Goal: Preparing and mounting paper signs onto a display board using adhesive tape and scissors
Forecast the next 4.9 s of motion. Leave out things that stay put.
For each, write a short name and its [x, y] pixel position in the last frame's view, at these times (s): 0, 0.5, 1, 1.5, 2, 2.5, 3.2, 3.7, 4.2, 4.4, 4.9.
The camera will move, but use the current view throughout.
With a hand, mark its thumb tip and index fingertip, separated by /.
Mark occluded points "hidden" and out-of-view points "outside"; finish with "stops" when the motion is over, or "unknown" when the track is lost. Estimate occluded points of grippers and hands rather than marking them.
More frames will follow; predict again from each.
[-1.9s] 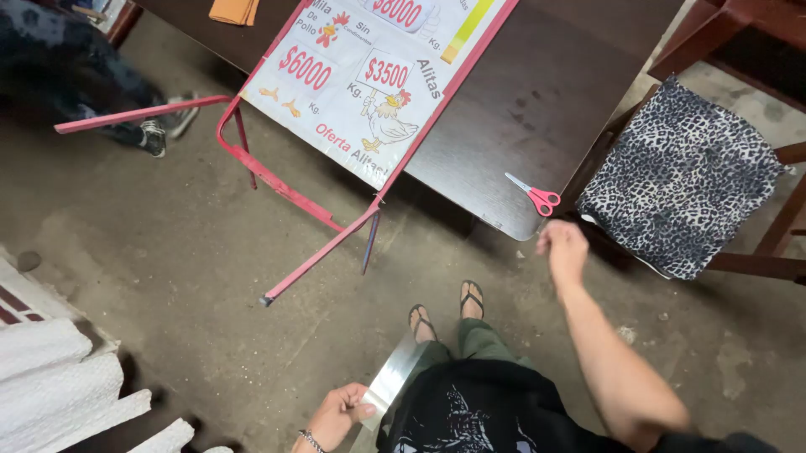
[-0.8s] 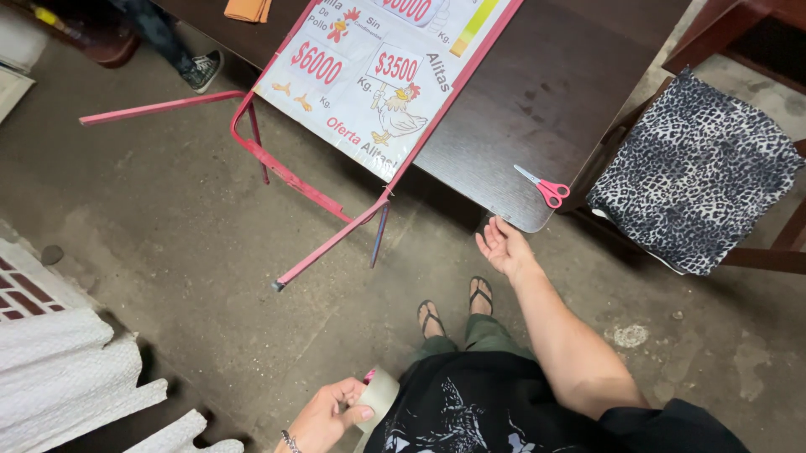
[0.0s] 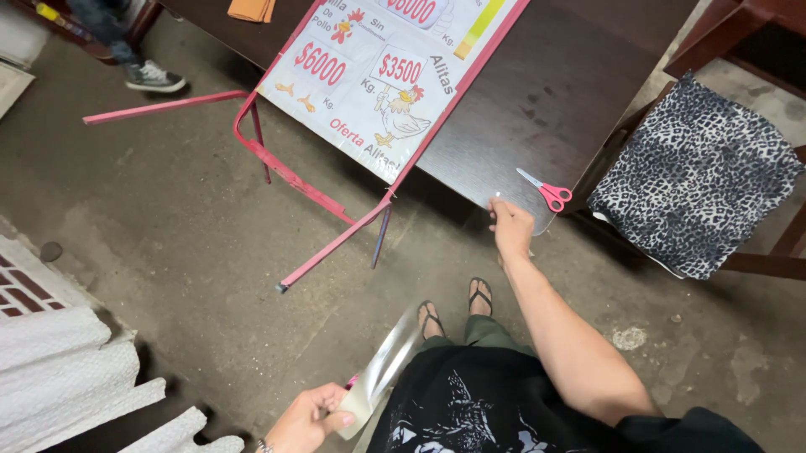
clear tape roll: [354, 408] [327, 375] [345, 212] outside outside hidden hidden outside [458, 204] [437, 287] [354, 353]
left hand: [352, 418]/[350, 413] [320, 397]/[324, 387] [366, 221]/[337, 227] outside outside outside outside outside [484, 203]/[481, 193] [462, 285]/[466, 277] [376, 344]/[370, 345]
right hand: [495, 201]/[485, 207] [587, 152]/[594, 139] [719, 81]/[739, 71] [618, 55]/[620, 52] outside outside outside outside outside [749, 56]/[750, 24] [533, 151]/[521, 132]

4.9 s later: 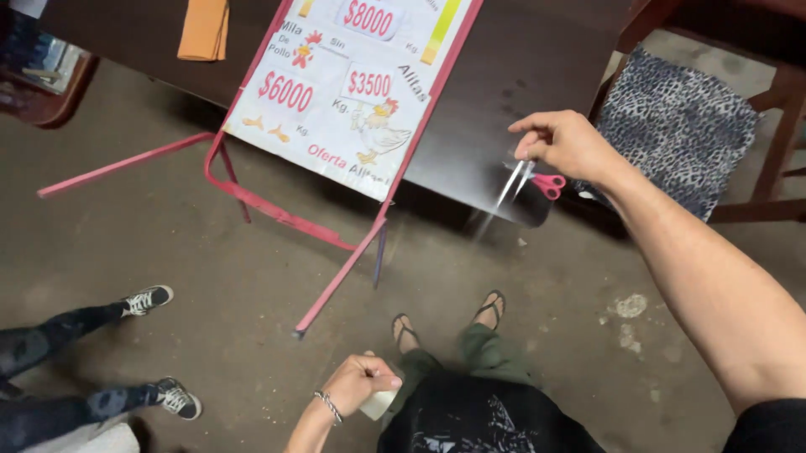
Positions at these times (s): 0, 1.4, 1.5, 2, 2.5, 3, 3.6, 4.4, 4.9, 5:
clear tape roll: [378, 396] [423, 423] [424, 425] [421, 426] [427, 426] [435, 433] [436, 428] [438, 428] [434, 431] [424, 444]
pink-handled scissors: [542, 181] [542, 181] [542, 181] [542, 181] [542, 180] [543, 188] [535, 326] [499, 395] [482, 388] [477, 402]
left hand: [399, 380]/[393, 383] [441, 417]/[439, 402] [442, 416]/[440, 400] [438, 416]/[439, 399] [447, 416]/[443, 404] [453, 416]/[450, 407] [452, 415]/[451, 402] [454, 415]/[453, 400] [452, 419]/[450, 405] [443, 429]/[440, 415]
right hand: [528, 151]/[511, 134] [509, 214]/[511, 192] [505, 216]/[514, 191] [517, 216]/[544, 202] [564, 195]/[557, 180] [556, 200]/[562, 194] [541, 354]/[534, 350] [507, 412]/[495, 400] [497, 409]/[483, 398] [496, 421]/[483, 409]

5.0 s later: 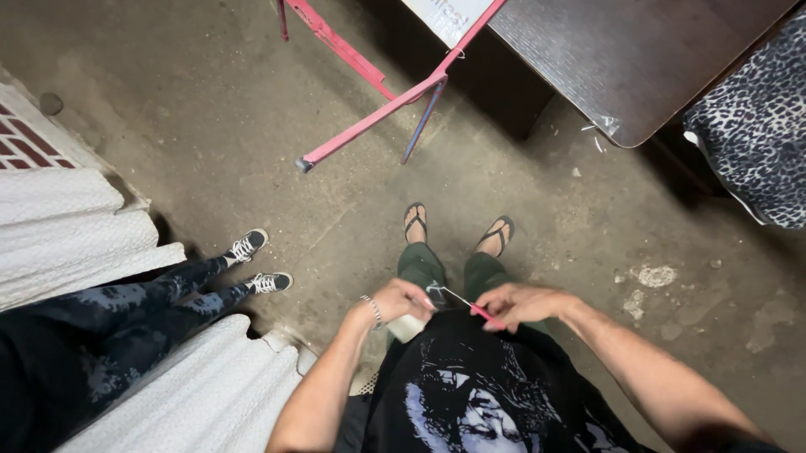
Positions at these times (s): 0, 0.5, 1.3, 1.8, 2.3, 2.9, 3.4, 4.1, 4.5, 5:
clear tape roll: [407, 325] [436, 268] [514, 141] [516, 142] [536, 129] [537, 115] [538, 103] stops
pink-handled scissors: [475, 308] [563, 253] [626, 271] [647, 253] [659, 276] [649, 263] [687, 146] [648, 62] stops
strip of clear tape: [602, 128] [602, 128] [602, 128] [602, 128] [602, 128] [602, 128] [602, 128] [608, 124] [611, 121] [769, 92]
left hand: [430, 318]/[431, 306] [458, 246]/[455, 249] [551, 105]/[534, 129] [559, 105]/[537, 131] [586, 91]/[540, 117] [551, 85]/[505, 84] [580, 138]/[584, 125] [599, 128]/[591, 130] [601, 140]/[592, 139] [668, 174]/[702, 60]
right hand: [486, 331]/[477, 316] [549, 280]/[545, 244] [592, 291]/[608, 257] [612, 275]/[623, 243] [621, 297]/[627, 271] [620, 280]/[640, 261] [667, 174]/[662, 171] [594, 148]/[602, 124] [609, 142]/[614, 142] outside

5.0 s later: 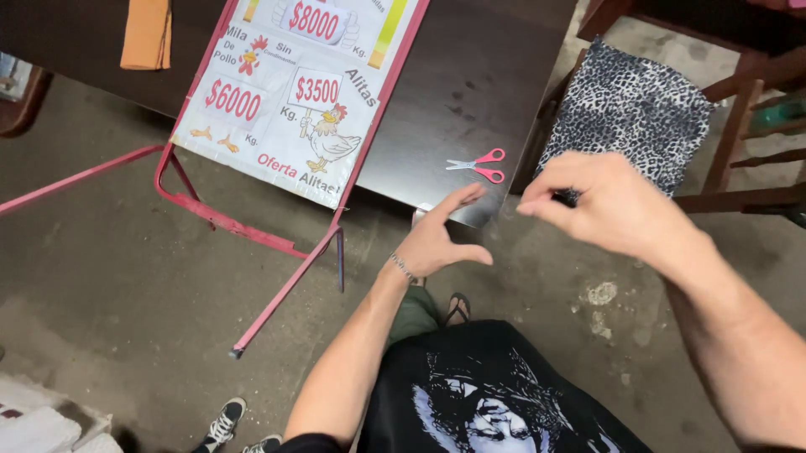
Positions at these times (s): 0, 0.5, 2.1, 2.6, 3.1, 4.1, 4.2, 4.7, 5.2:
strip of clear tape: [499, 214] [608, 163] [705, 130] [784, 53] outside outside outside outside outside
left hand: [492, 262]/[481, 185] [509, 226]/[515, 221] [762, 71]/[686, 26] outside outside outside outside outside outside
right hand: [522, 210]/[526, 207] [693, 109]/[700, 105] unknown

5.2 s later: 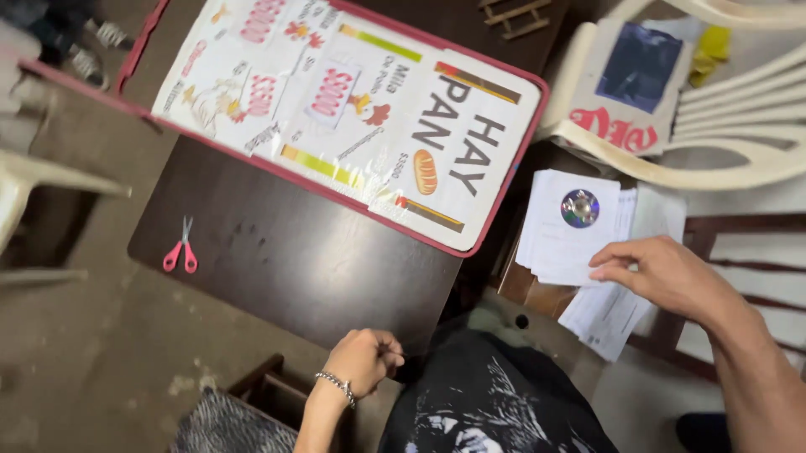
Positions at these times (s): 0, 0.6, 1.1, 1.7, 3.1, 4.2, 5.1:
strip of clear tape: [497, 315] [521, 271] [505, 211] [510, 153] [512, 159] stops
left hand: [395, 355]/[399, 364] [444, 350]/[436, 366] [442, 293]/[441, 300] [474, 229]/[475, 234] [475, 233]/[453, 241] stops
right hand: [592, 276]/[593, 273] [605, 199]/[608, 199] [568, 129]/[565, 117] [536, 81]/[539, 81] [542, 88]/[530, 73] [539, 88]/[527, 69] [535, 85]/[526, 68]

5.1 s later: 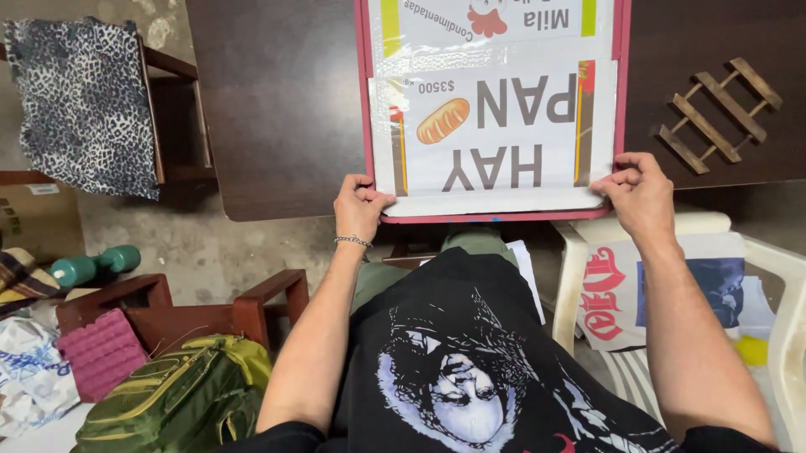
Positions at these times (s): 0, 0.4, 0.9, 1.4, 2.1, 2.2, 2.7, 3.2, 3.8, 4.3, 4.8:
strip of clear tape: [491, 201] [494, 204] [492, 204] [479, 198] stops
left hand: [393, 196]/[372, 185] [393, 198]/[373, 186] [390, 198]/[370, 188] [375, 195]/[355, 185] [380, 189]/[359, 182] [381, 190]/[360, 183] [382, 191]/[361, 181] [383, 191]/[362, 183] [385, 190]/[362, 183] [385, 191]/[353, 176] [442, 238]/[434, 214]
right hand: [595, 184]/[614, 164] [597, 187]/[616, 166] [595, 188]/[618, 173] [581, 192]/[601, 179] [576, 190]/[598, 182] [575, 190]/[598, 182] [577, 190]/[598, 180] [574, 187]/[596, 180] [575, 188]/[597, 182] [574, 189]/[596, 177] [572, 187]/[595, 172]

